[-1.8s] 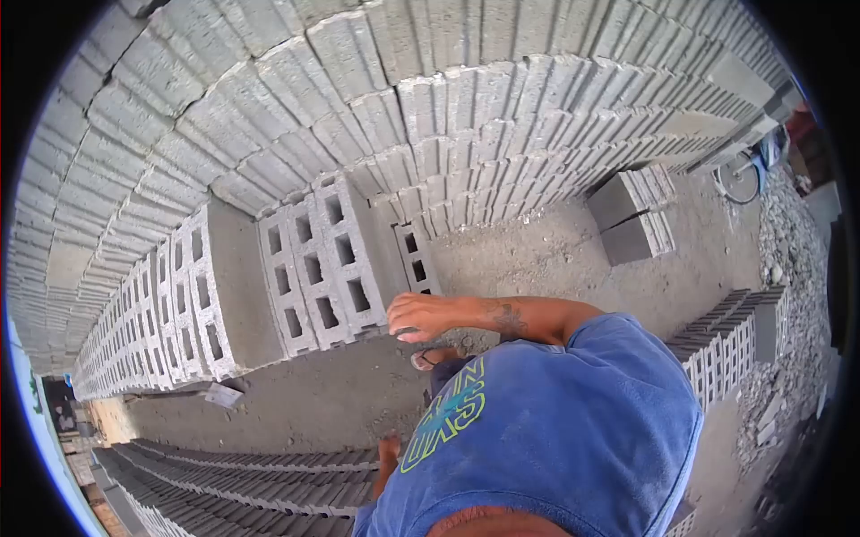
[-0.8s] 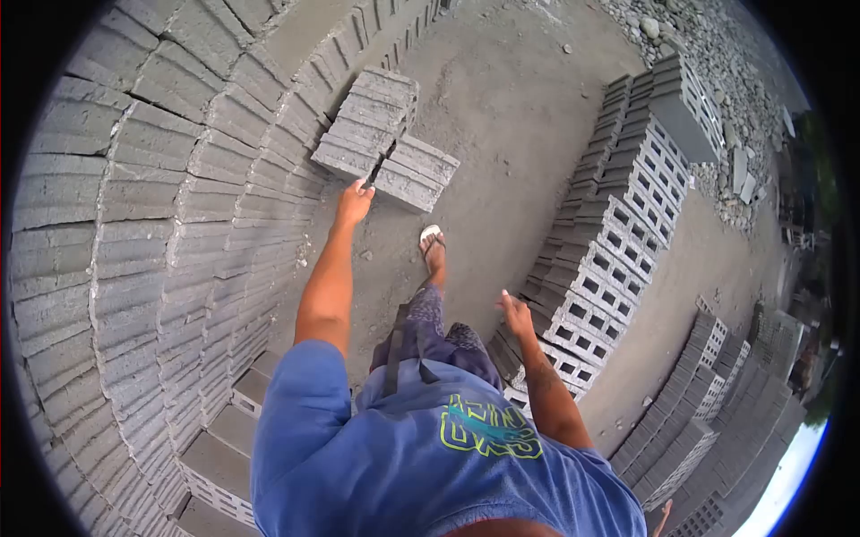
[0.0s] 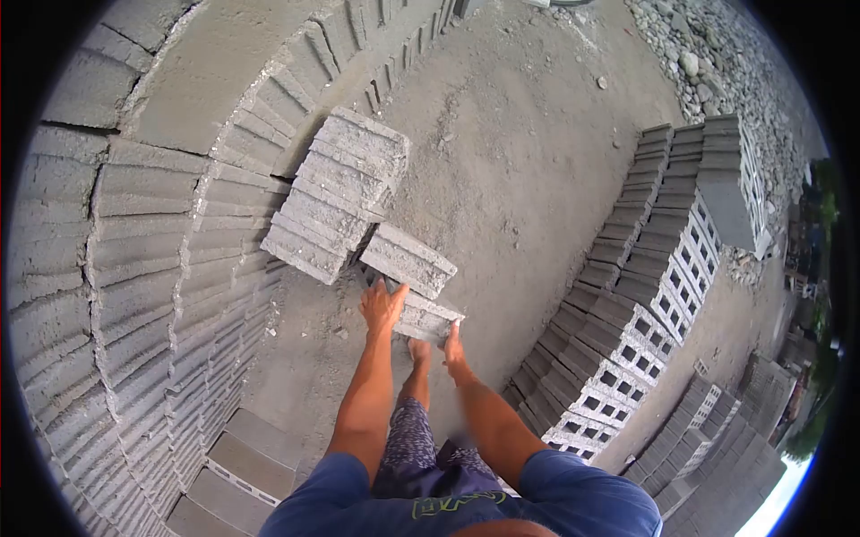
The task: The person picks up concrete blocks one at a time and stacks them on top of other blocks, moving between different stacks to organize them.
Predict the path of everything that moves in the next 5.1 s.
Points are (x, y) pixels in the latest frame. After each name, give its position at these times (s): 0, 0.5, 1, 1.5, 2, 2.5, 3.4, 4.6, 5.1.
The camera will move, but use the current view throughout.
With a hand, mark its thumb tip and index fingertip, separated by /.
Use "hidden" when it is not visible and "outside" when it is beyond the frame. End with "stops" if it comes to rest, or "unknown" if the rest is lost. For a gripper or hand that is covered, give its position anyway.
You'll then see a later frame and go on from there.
gray hollow concrete block: (417, 314) (385, 359) (374, 528) outside outside outside stops
gray hollow concrete block: (408, 260) (408, 260) (408, 260) (408, 260) (408, 260) (408, 260) (408, 260) (408, 260) (432, 279)
left hand: (407, 289)/(378, 277) (397, 385)/(374, 358) outside outside outside outside outside (382, 294)/(368, 280) (426, 254)/(398, 251)
right hand: (459, 318)/(449, 324) (493, 372)/(480, 368) (357, 520)/(341, 494) outside outside outside outside (471, 359)/(480, 350) (580, 341)/(577, 345)

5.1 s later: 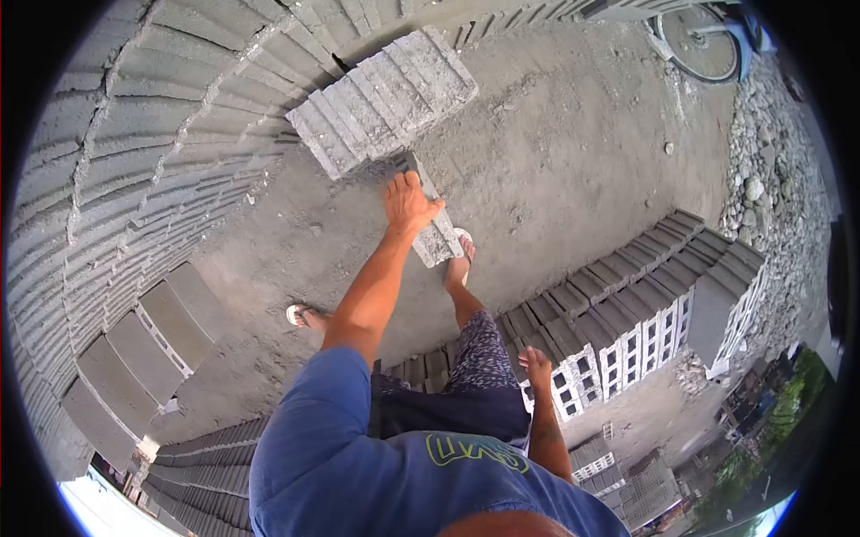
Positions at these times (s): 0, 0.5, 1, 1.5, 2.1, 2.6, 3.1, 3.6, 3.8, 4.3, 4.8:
gray hollow concrete block: (430, 222) (399, 240) (273, 417) (128, 493) (95, 431) (94, 431) (95, 424) stops
gray hollow concrete block: (327, 137) (327, 137) (327, 137) (327, 137) (327, 137) (327, 137) (327, 137) (327, 137) (327, 137) (359, 182) (337, 221)
left hand: (438, 197)/(414, 181) (409, 274)/(403, 241) (249, 467)/(243, 446) (155, 535)/(131, 519) (114, 458)/(104, 457) (114, 458)/(106, 460) (125, 428)/(116, 432) (216, 307)/(217, 290) (290, 138)/(283, 131) (356, 154)/(329, 130) (326, 266)/(315, 232)
right hand: (528, 347)/(523, 348) (488, 312)/(493, 306) (269, 378)/(278, 349) (114, 477)/(106, 462) (83, 434)/(78, 423) (83, 435)/(76, 423) (156, 381)/(153, 361) (321, 318)/(338, 310) (422, 310)/(433, 302) (544, 357)/(546, 356) (371, 237)/(388, 214)

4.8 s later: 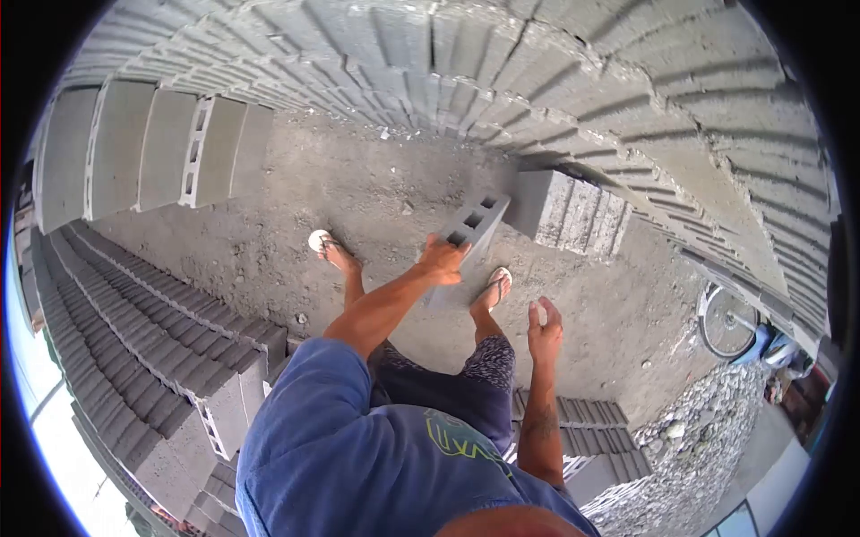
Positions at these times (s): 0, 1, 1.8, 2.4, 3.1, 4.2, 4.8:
gray hollow concrete block: (466, 244) (52, 208) (67, 157) (67, 169) (67, 169) (67, 169) hidden
gray hollow concrete block: (542, 207) (542, 207) (542, 207) (542, 207) (550, 209) (456, 237) (263, 259)
left hand: (452, 276)/(464, 246) (46, 300)/(32, 263) (53, 215)/(40, 202) (218, 314)/(220, 301) (562, 213)/(560, 187) (461, 265)/(464, 238) (228, 292)/(238, 264)
right hand: (528, 308)/(540, 302) (36, 192)/(40, 171) unknown

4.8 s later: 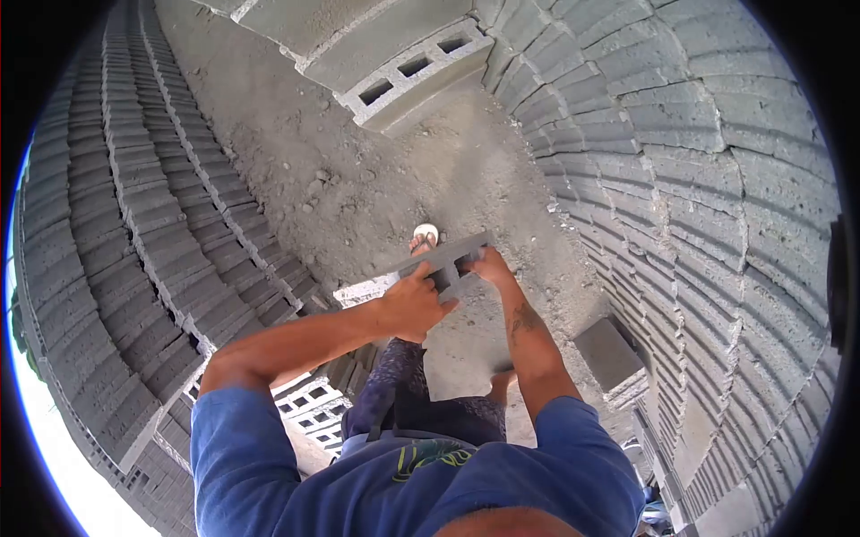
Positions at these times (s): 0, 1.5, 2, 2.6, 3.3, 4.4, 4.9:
gray hollow concrete block: (423, 273) (418, 73) stops
gray hollow concrete block: (610, 356) (610, 356) (600, 367) (571, 357) (441, 212) (465, 135) (465, 135)
left hand: (417, 327)/(449, 304) (620, 379)/(623, 369) (630, 392)/(636, 368) (560, 391)/(579, 377) (465, 245)/(501, 230) (458, 219)/(469, 197) (640, 398)/(650, 386)
right hand: (464, 263)/(470, 252) (600, 388)/(618, 396) (583, 391)/(602, 395) (585, 371)/(595, 365) (484, 202)/(494, 193) (588, 382)/(602, 389) (616, 392)/(626, 405)

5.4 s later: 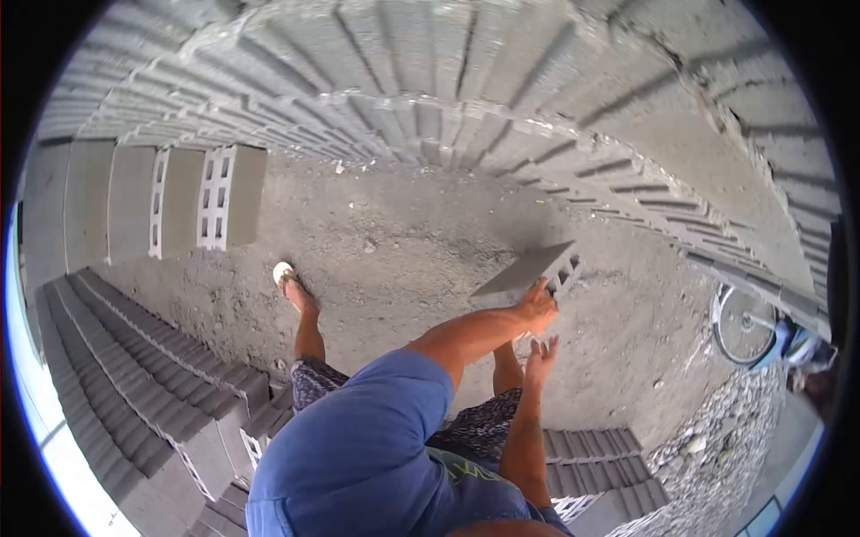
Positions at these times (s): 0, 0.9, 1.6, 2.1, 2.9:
gray hollow concrete block: (535, 273) (248, 263) (252, 200) (248, 205) (215, 217)
left hand: (534, 321)/(539, 308) (206, 299)/(211, 275) (227, 237)/(213, 227) (232, 240)/(222, 232) (232, 418)/(241, 425)
right hand: (533, 339)/(552, 330) (250, 239)/(263, 230) (248, 191)/(253, 177) (250, 193)/(253, 182) (259, 271)/(282, 253)

